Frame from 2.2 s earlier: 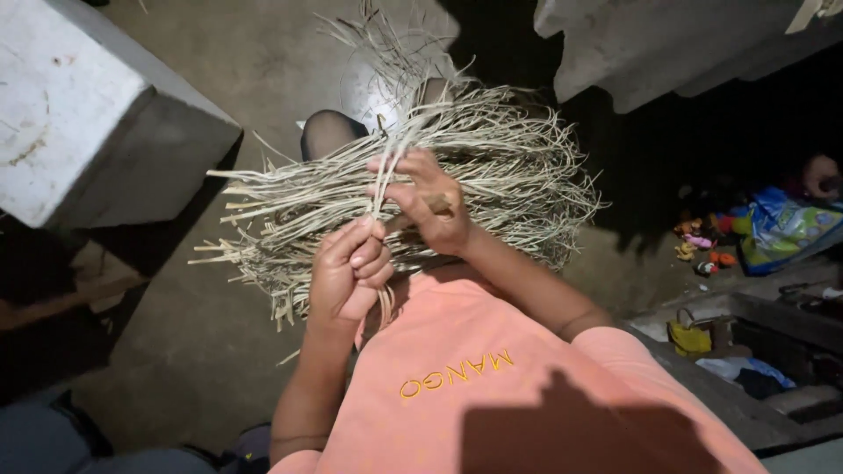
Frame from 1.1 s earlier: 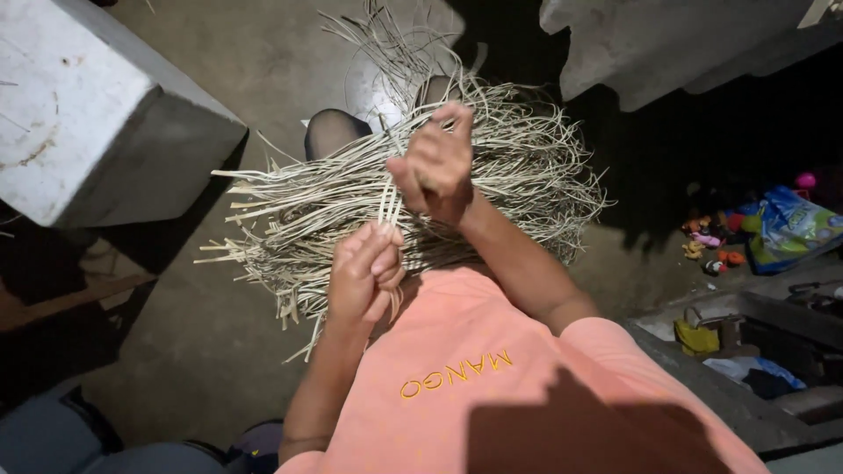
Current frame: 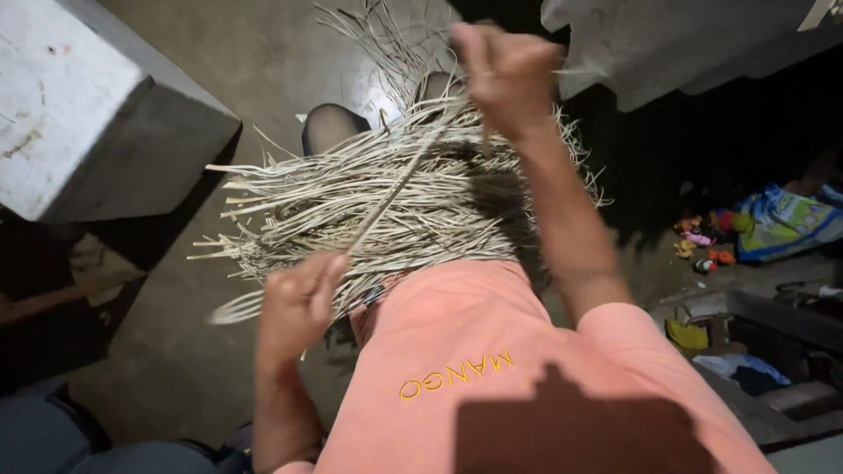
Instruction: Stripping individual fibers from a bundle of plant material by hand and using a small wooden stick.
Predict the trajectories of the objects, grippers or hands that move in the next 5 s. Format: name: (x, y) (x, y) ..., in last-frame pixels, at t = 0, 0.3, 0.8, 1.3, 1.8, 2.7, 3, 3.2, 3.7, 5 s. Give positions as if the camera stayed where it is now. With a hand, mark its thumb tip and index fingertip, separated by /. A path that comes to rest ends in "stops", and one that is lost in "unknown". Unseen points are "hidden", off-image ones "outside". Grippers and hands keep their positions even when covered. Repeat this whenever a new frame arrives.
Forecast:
small flat wooden stick: (487, 90) (653, 62) (456, 194) (492, 179) (503, 177) (442, 206) (503, 160) (552, 146) (473, 217) (443, 222)
small bunch of pale fiber strips: (402, 182) (464, 124) (427, 185) (457, 199) (422, 181) (424, 218) (455, 206) (459, 208) (425, 188) (417, 215)
left hand: (339, 260)/(350, 261) (342, 206)/(345, 223) (406, 203)/(419, 209) (443, 229)/(452, 241) (386, 220)/(381, 239) (428, 221)/(418, 230) (429, 250)/(423, 267) (376, 276)/(379, 285) (400, 213)/(411, 220) (412, 235)/(397, 250)
right hand: (464, 37)/(465, 65) (616, 13)/(647, 57) (462, 168)/(427, 146) (463, 153)/(453, 162) (512, 117)/(492, 124) (411, 177)/(406, 176) (485, 114)/(486, 117) (553, 82)/(541, 102) (470, 193)/(459, 199) (416, 190)/(400, 180)

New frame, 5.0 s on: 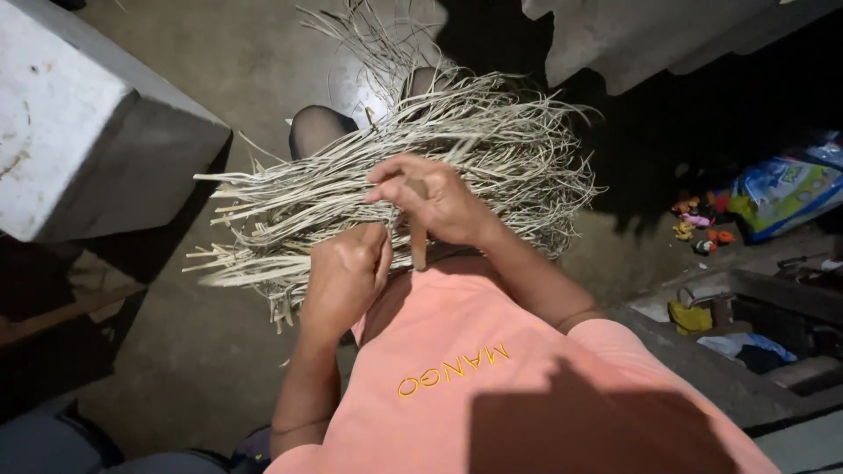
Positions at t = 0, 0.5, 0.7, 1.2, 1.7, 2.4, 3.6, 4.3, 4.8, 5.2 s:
small flat wooden stick: (419, 224) (441, 186) (460, 174) (469, 197) (487, 182) (468, 205) (468, 210) (472, 167) (487, 212) (440, 215)
small bunch of pale fiber strips: (393, 219) (392, 227) (373, 228) (430, 190) (416, 162) (430, 180) (427, 211) (442, 226) (402, 200) (405, 215)
left hand: (390, 239)/(376, 254) (359, 289)/(350, 309) (294, 317)/(292, 305) (421, 207)/(428, 206) (405, 188)/(416, 205) (424, 199)/(428, 205) (416, 233)/(409, 247) (425, 262)/(429, 281) (385, 227)/(396, 236) (401, 242)/(413, 254)
right hand: (388, 194)/(372, 184) (407, 134)/(432, 157) (439, 108)/(456, 150) (420, 139)/(436, 154) (470, 126)/(460, 152) (439, 147)/(455, 177) (447, 218)/(436, 174) (439, 105)/(462, 143) (484, 184)/(478, 187) (415, 167)/(435, 201)

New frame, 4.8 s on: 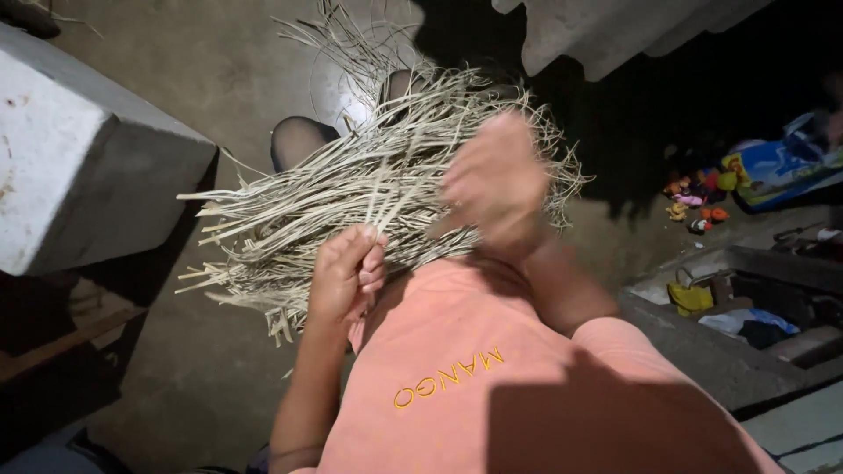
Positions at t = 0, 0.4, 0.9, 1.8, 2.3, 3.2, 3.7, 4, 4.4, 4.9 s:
small flat wooden stick: (464, 213) (421, 218) (474, 134) (398, 213) (507, 109) (486, 84) (411, 190) (383, 220) (377, 206) (532, 54)
small bunch of pale fiber strips: (385, 205) (386, 221) (386, 194) (360, 211) (347, 189) (397, 230) (367, 217) (372, 236) (376, 235) (415, 206)
left hand: (369, 234)/(381, 242) (384, 248)/(397, 259) (342, 270)/(360, 275) (365, 229)/(383, 241) (327, 253)/(343, 259) (352, 293)/(368, 310) (366, 242)/(363, 242) (374, 249)/(369, 257) (377, 248)/(378, 259) (326, 300)/(333, 296)
right hand: (459, 185)/(453, 188) (392, 172)/(416, 205) (461, 80)/(458, 114) (357, 172)/(383, 192) (478, 81)/(458, 96) (462, 58)/(486, 61) (384, 185)/(374, 203) (351, 215)/(346, 229) (346, 193)/(348, 184) (506, 45)/(503, 63)

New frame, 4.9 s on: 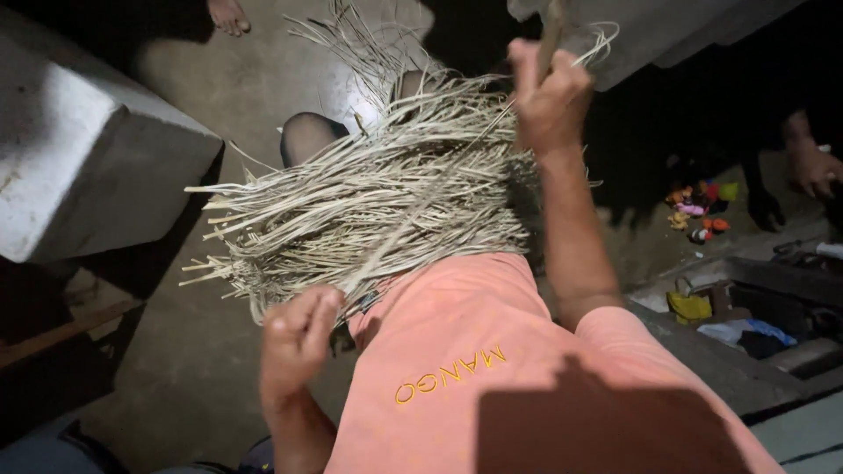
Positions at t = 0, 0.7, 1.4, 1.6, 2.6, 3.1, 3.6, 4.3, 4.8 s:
small flat wooden stick: (545, 59) (453, 163) (425, 213) (414, 203) (382, 195) (392, 177) (396, 186) (456, 159) (429, 189)
small bunch of pale fiber strips: (424, 205) (404, 187) (387, 209) (388, 216) (372, 234) (370, 219) (393, 205) (390, 183) (389, 191)
left hand: (332, 296)/(339, 292) (389, 212)/(402, 220) (376, 212)/(387, 217) (379, 219)/(392, 227) (366, 255)/(365, 271) (357, 260)/(335, 231) (397, 221)/(397, 234) (378, 215)/(385, 219) (384, 198)/(395, 199)
right hand: (520, 49)/(516, 67) (428, 144)/(410, 160) (392, 199)/(378, 196) (376, 181)/(392, 198) (360, 185)/(347, 167) (383, 175)/(375, 158) (373, 180)/(375, 168) (432, 133)/(429, 155) (391, 179)/(398, 181)

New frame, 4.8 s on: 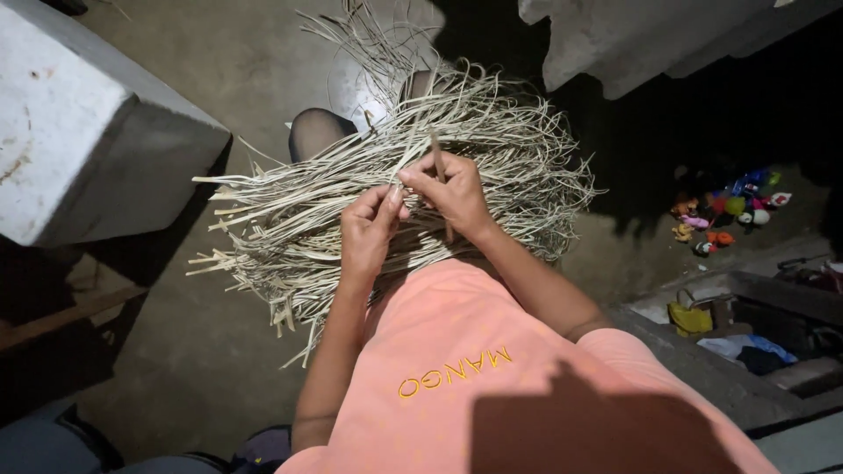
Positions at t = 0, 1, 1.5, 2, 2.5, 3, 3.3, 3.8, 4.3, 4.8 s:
small flat wooden stick: (441, 184) (441, 172) (479, 149) (415, 205) (454, 176) (466, 167) (412, 200) (412, 187) (546, 57) (448, 158)
small bunch of pale fiber strips: (400, 184) (417, 198) (417, 189) (404, 225) (408, 203) (411, 181) (396, 204) (402, 197) (424, 174) (391, 192)
left hand: (395, 191)/(406, 193) (415, 227)/(422, 237) (393, 234)/(403, 247) (399, 237)/(400, 250) (381, 228)/(385, 245) (393, 204)/(395, 220) (401, 214)/(399, 226) (405, 212)/(404, 229) (380, 238)/(389, 246) (388, 212)/(389, 225)
right hand: (404, 172)/(410, 175) (407, 139)/(432, 166) (458, 128)/(459, 118) (371, 196)/(392, 198) (426, 161)/(428, 154) (440, 152)/(435, 152) (373, 182)/(404, 193) (383, 170)/(409, 180) (519, 34)/(531, 73) (406, 150)/(434, 152)

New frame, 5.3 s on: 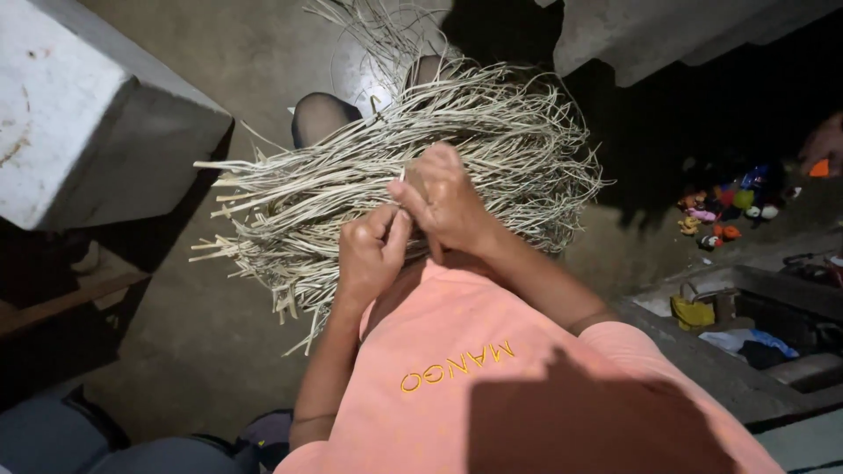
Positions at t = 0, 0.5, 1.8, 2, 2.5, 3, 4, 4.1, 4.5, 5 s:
small flat wooden stick: (425, 217) (450, 177) (523, 155) (581, 104) (415, 222) (523, 105) (422, 201) (421, 198) (453, 203) (432, 203)
small bunch of pale fiber strips: (400, 195) (418, 210) (422, 180) (440, 145) (390, 222) (438, 198) (388, 207) (388, 207) (398, 167) (413, 217)
left hand: (402, 215)/(402, 234) (408, 235)/(414, 256) (366, 224)/(376, 232) (358, 222)/(367, 228) (377, 227)/(377, 233) (388, 256)/(399, 267) (375, 235)/(371, 212) (373, 233)/(370, 210) (361, 194)/(369, 208) (392, 222)/(397, 237)
right hand: (389, 185)/(411, 196) (417, 131)/(437, 148) (502, 117)/(502, 127) (557, 85)/(541, 107) (376, 199)/(387, 205) (503, 78)/(502, 110) (380, 169)/(404, 207) (381, 167)/(403, 205) (431, 167)/(417, 195) (408, 162)/(417, 190)

